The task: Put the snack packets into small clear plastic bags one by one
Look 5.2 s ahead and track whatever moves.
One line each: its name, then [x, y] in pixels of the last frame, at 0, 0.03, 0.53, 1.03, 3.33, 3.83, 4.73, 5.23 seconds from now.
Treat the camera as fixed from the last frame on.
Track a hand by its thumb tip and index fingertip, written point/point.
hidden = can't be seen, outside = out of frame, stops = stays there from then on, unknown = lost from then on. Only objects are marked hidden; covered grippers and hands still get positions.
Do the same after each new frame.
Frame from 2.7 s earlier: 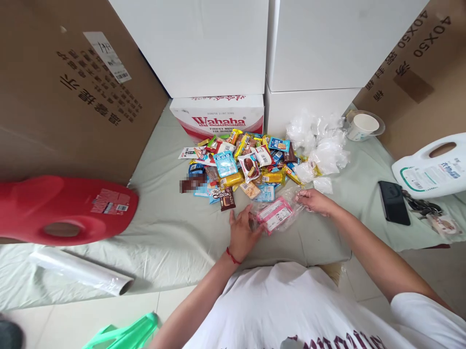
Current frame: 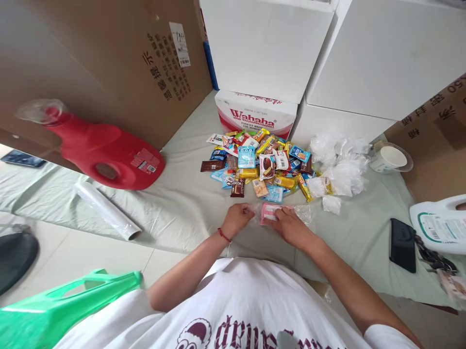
pink snack packet in clear plastic: [272, 213] [273, 213] [280, 215] [280, 214] [377, 160] stops
thin clear plastic bag: [317, 186] [317, 186] [317, 186] [317, 186] [316, 184] [271, 210] [277, 216] [279, 206]
left hand: [257, 213]/[251, 216] [258, 213]/[251, 218] [276, 220]/[286, 222] [280, 218]/[272, 206] [221, 233]/[224, 238] [266, 202]/[276, 208] [248, 208]/[241, 197] [269, 200]/[271, 205]
right hand: [273, 224]/[265, 221] [273, 224]/[265, 222] [304, 213]/[298, 207] [293, 218]/[291, 222] [322, 186]/[325, 189] [277, 214]/[279, 217] [302, 208]/[303, 211] [311, 203]/[309, 195]

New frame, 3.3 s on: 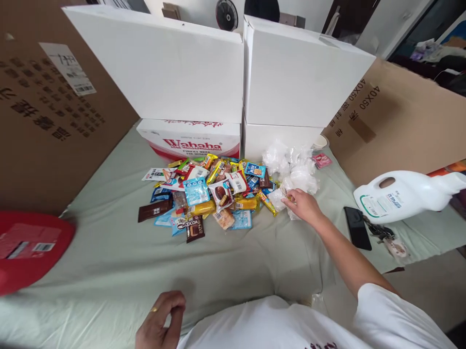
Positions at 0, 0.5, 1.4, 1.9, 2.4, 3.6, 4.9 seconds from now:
thin clear plastic bag: [278, 199] [237, 248] [245, 251] [244, 240] [238, 243] [254, 246] [236, 267]
left hand: [179, 306]/[184, 310] [227, 244]/[242, 242] [209, 255]/[198, 244] [231, 239]/[237, 240] [231, 234]/[232, 242] [210, 271]/[213, 266] [191, 253]/[179, 251]
right hand: [284, 200]/[287, 201] [243, 252]/[248, 251] [267, 235]/[271, 234] [274, 229]/[271, 219] [260, 242]/[254, 237] [273, 217]/[277, 222] [272, 283]/[262, 286]

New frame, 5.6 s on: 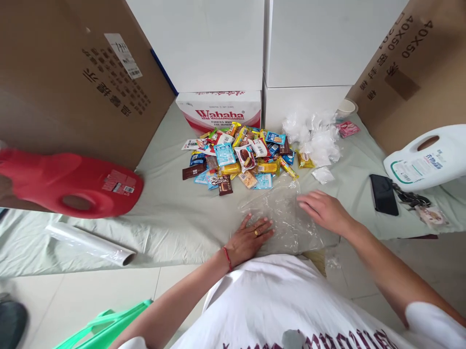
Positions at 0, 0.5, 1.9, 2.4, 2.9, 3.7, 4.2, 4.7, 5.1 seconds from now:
thin clear plastic bag: [284, 218] [266, 221] [279, 201] [278, 214] [293, 214] [269, 214] [268, 210] [273, 211] [271, 214]
left hand: [261, 243]/[273, 233] [236, 241]/[253, 235] [239, 204]/[244, 198] [238, 201]/[240, 192] [282, 214]/[279, 199] [238, 192]/[240, 203] [241, 192]/[235, 201] [256, 202]/[258, 203] [259, 207]/[265, 201]
right hand: [302, 207]/[296, 204] [278, 181]/[277, 183] [280, 213]/[281, 202] [268, 246]/[264, 240] unknown

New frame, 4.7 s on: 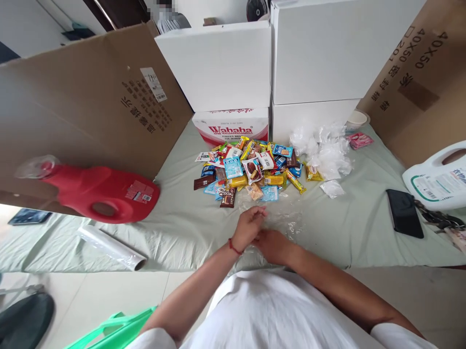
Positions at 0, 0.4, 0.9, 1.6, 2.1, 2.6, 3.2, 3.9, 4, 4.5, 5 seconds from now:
thin clear plastic bag: [279, 225] [277, 228] [277, 231] [266, 227] [271, 233] [275, 234] [278, 230] [275, 233] [277, 233] [267, 229] [272, 232]
golden yellow snack packet: [274, 180] [274, 180] [270, 179] [264, 225] [250, 186] [278, 185] [289, 193] [271, 218] [271, 216] stops
small beige cracker packet: [255, 192] [255, 192] [255, 192] [255, 192] [251, 198] [271, 183] [282, 202] hidden hidden hidden hidden
left hand: [261, 215]/[263, 216] [265, 220]/[271, 214] [263, 224]/[268, 213] [245, 221]/[254, 211] [256, 227]/[259, 213] [256, 225]/[259, 211] [257, 227]/[256, 208] [255, 232]/[254, 208] [255, 232]/[254, 208] [234, 225]/[239, 213] [256, 261]/[253, 238]
right hand: [261, 248]/[247, 242] [278, 269]/[267, 274] [277, 183]/[272, 172] [270, 232]/[264, 217] [249, 193]/[258, 184] [271, 197]/[270, 180] [282, 204]/[281, 194] [276, 227]/[265, 206] [279, 224]/[268, 209] [285, 220]/[280, 209] [292, 251]/[288, 250]

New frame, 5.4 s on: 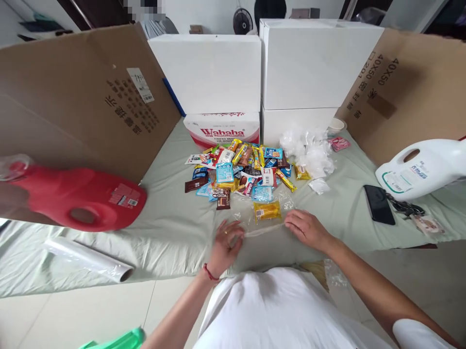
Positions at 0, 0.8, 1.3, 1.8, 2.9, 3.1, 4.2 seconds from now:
thin clear plastic bag: [265, 219] [258, 210] [256, 206] [255, 205] [264, 209] [265, 210] [270, 211]
left hand: [241, 237]/[245, 238] [228, 228]/[217, 215] [233, 225]/[237, 226] [237, 229]/[233, 220] [259, 206]/[263, 206] [260, 205]/[265, 206] [265, 214]/[270, 208]
right hand: [288, 224]/[284, 226] [280, 198]/[278, 201] [265, 213]/[257, 206] [265, 210]/[257, 202] [269, 204]/[267, 205] [269, 203]/[268, 205] [266, 189]/[264, 186]

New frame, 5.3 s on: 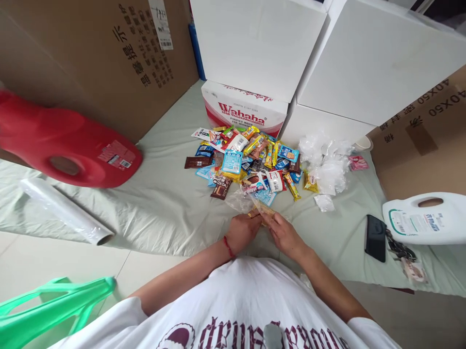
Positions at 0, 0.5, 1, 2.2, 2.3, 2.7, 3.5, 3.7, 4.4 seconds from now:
thin clear plastic bag: [251, 206] [251, 211] [256, 213] [267, 213] [258, 210] [254, 211] [268, 224] [257, 215] [250, 210]
golden yellow snack packet: [260, 213] [259, 213] [258, 213] [266, 213] [260, 212] [256, 214] [266, 224] [257, 216] [253, 212]
left hand: [258, 221]/[266, 220] [218, 199]/[219, 199] unknown
right hand: [270, 227]/[258, 212] [265, 226]/[250, 219] [262, 225]/[249, 222] [279, 212]/[277, 218] [273, 210]/[270, 214] [264, 211]/[261, 212] [281, 212]/[262, 220] [277, 214]/[262, 223] [261, 217]/[258, 218]

